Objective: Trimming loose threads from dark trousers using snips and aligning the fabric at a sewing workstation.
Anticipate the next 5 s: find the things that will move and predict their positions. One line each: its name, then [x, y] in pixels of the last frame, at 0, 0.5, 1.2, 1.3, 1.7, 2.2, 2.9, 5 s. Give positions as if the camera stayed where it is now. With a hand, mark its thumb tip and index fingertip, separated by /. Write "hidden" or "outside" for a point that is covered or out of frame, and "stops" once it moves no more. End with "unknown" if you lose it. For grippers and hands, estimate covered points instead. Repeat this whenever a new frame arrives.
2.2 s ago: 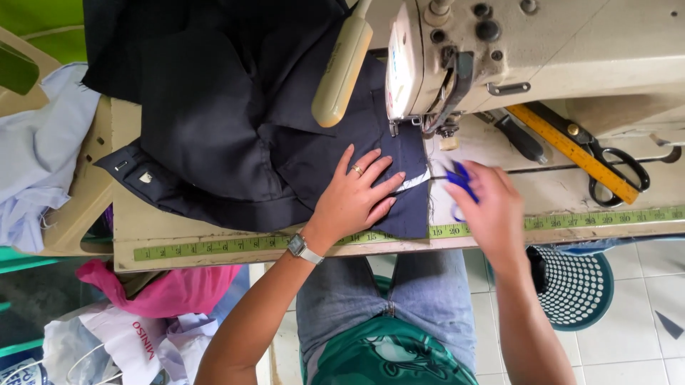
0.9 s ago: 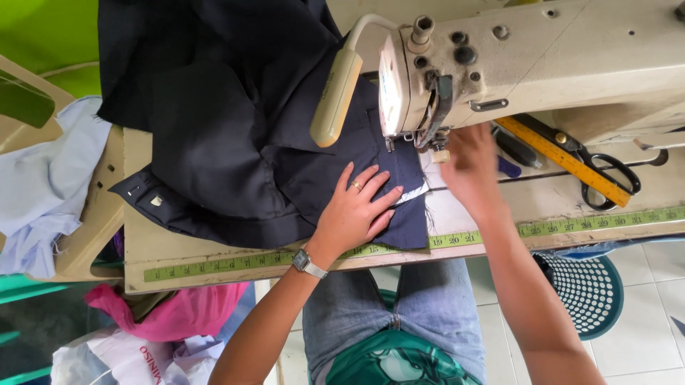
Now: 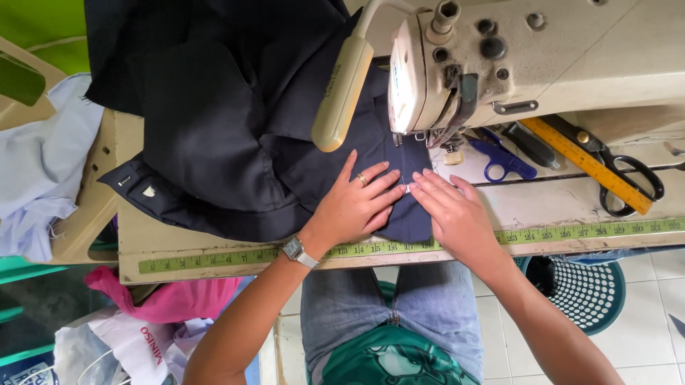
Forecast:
dark navy trousers: [246, 126] [245, 113] [240, 103] [242, 101] [250, 104] [251, 107] [244, 107] [208, 74]
blue thread snips: [500, 157] [500, 157] [500, 157] [500, 157] [500, 157] [500, 157] [500, 157] [454, 193]
left hand: [390, 207]/[405, 189] [386, 185]/[395, 174] [387, 185]/[400, 160] [391, 201]/[392, 182] [399, 207]/[400, 199] [392, 220]/[406, 201] [386, 208]/[399, 191] [314, 73]/[324, 55]
right hand: [430, 204]/[410, 188] [426, 179]/[408, 163] [425, 173]/[406, 154] [426, 181]/[406, 160] [412, 219]/[408, 189] [410, 225]/[407, 196] [405, 211]/[401, 185] [438, 192]/[453, 171]

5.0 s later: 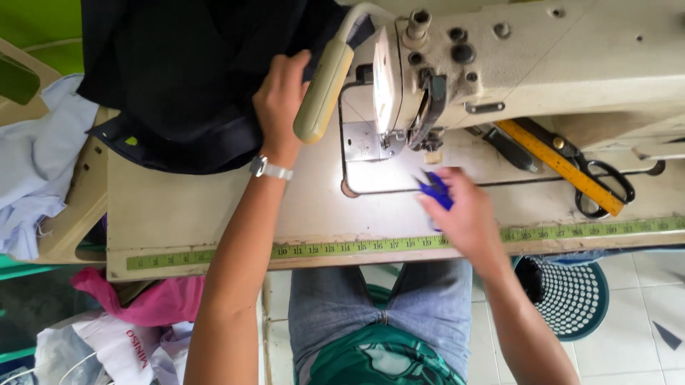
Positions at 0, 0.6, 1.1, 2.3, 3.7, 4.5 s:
dark navy trousers: [203, 75] [203, 111] [223, 145] [218, 152] [224, 148] [212, 150]
blue thread snips: [435, 192] [373, 224] [366, 218] [359, 204] [422, 181] [345, 224]
left hand: [305, 77]/[313, 60] [300, 194]/[311, 189] [336, 183]/[348, 180] [339, 178]/[337, 179] [345, 197]/[345, 192] [304, 206]/[313, 201]
right hand: [420, 192]/[436, 173] [357, 231]/[363, 208] [362, 232]/[373, 203] [355, 213]/[358, 197] [411, 188]/[417, 185] [327, 226]/[330, 215]

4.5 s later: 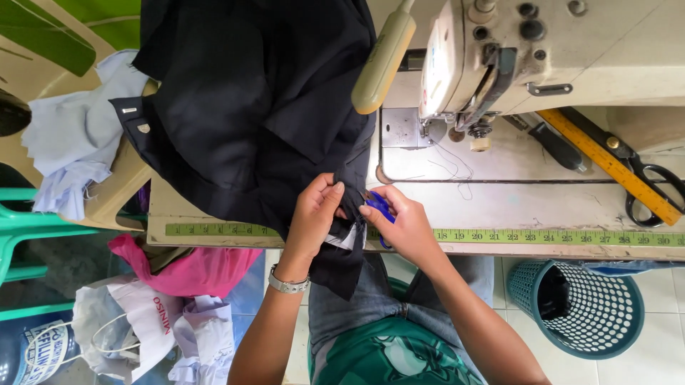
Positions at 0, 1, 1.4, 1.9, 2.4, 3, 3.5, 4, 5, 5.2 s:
dark navy trousers: [257, 123] [254, 125] [252, 123] [255, 124] [261, 124] [273, 136] [260, 145] [257, 140] [254, 145] [254, 147]
blue thread snips: [379, 207] [385, 188] [393, 185] [459, 186] [479, 185] [662, 319] [448, 226] [415, 201] [406, 219] [408, 226]
left hand: [341, 185]/[349, 182] [341, 191]/[352, 187] [344, 191]/[353, 188] [355, 195]/[356, 195] [367, 187]/[372, 180] [368, 246]/[371, 235] [359, 263]/[370, 252] [356, 257]/[368, 248] [350, 259]/[365, 250] [350, 258]/[365, 250]
right hand: [363, 207]/[366, 197] [364, 178]/[366, 181] [373, 175]/[374, 178] [444, 168]/[441, 178] [472, 186]/[480, 183] [642, 304]/[657, 300] [412, 223]/[396, 205] [403, 201]/[395, 199] [391, 221]/[382, 210] [397, 229]/[386, 221]

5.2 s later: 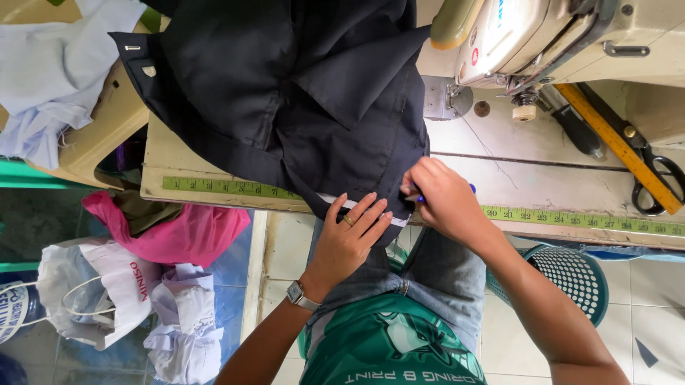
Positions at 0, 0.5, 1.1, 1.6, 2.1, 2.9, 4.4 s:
dark navy trousers: [284, 91] [284, 87] [288, 83] [285, 74] [306, 108] [325, 98] [310, 106]
blue thread snips: [433, 195] [549, 209] [494, 171] [439, 126] [460, 141] [459, 210] [431, 140]
left hand: [374, 222]/[392, 214] [371, 238]/[391, 215] [438, 160]/[421, 145] [359, 135]/[365, 132] [415, 164]/[418, 164] [421, 153]/[434, 142] [407, 157]/[406, 139]
right hand: [420, 197]/[411, 188] [533, 199]/[531, 202] [471, 163]/[475, 156] [410, 125]/[416, 100] [440, 145]/[454, 129] [449, 227]/[445, 185] [412, 145]/[417, 149]

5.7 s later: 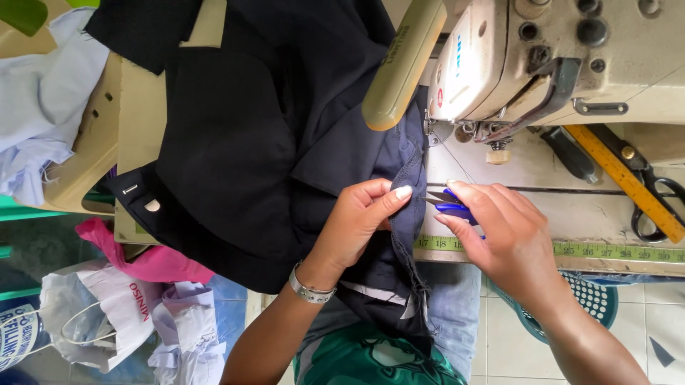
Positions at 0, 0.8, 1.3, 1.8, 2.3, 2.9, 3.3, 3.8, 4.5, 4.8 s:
blue thread snips: [454, 205] [444, 210] [444, 212] [442, 213] [440, 212] [444, 212] [447, 217] [458, 210] [448, 222] [447, 223]
left hand: [399, 191]/[402, 200] [408, 194]/[395, 218] [409, 196]/[392, 218] [407, 197]/[389, 220] [407, 197]/[388, 220] [407, 204]/[387, 225] [409, 202]/[391, 217] [400, 204]/[399, 213] stops
right hand: [441, 215]/[450, 188] [437, 221]/[449, 197] [440, 222]/[451, 200] [440, 223]/[451, 201] [441, 222]/[450, 202] [437, 225]/[449, 202] [431, 231]/[444, 204] [434, 219]/[440, 194] [436, 234]/[442, 204] [436, 237]/[441, 208]

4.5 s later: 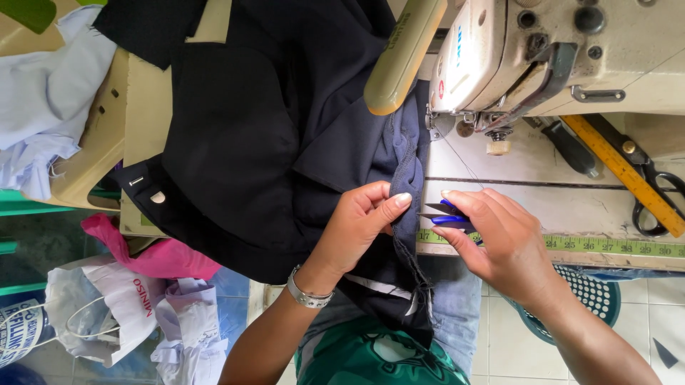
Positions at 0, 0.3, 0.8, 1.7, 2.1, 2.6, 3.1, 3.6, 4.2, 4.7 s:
blue thread snips: [451, 215] [450, 215] [493, 220] [480, 240] [545, 247] [533, 266] [538, 234] [467, 242] [450, 242] [467, 242]
left hand: [402, 196]/[401, 206] [406, 198]/[404, 207] [414, 193]/[412, 203] [417, 203]/[415, 215] [416, 203]/[404, 217] [432, 202]/[429, 213] [426, 208]/[425, 220] [414, 209]/[417, 219] [419, 211]/[419, 222] [412, 215]/[414, 224]
right hand: [438, 227]/[445, 197] [439, 229]/[443, 201] [454, 218]/[458, 204] [464, 213]/[460, 232] [525, 228]/[522, 237] [516, 245]/[514, 245] [502, 210]/[497, 221] [451, 237]/[453, 203] [442, 234]/[441, 213] [465, 220]/[460, 209]

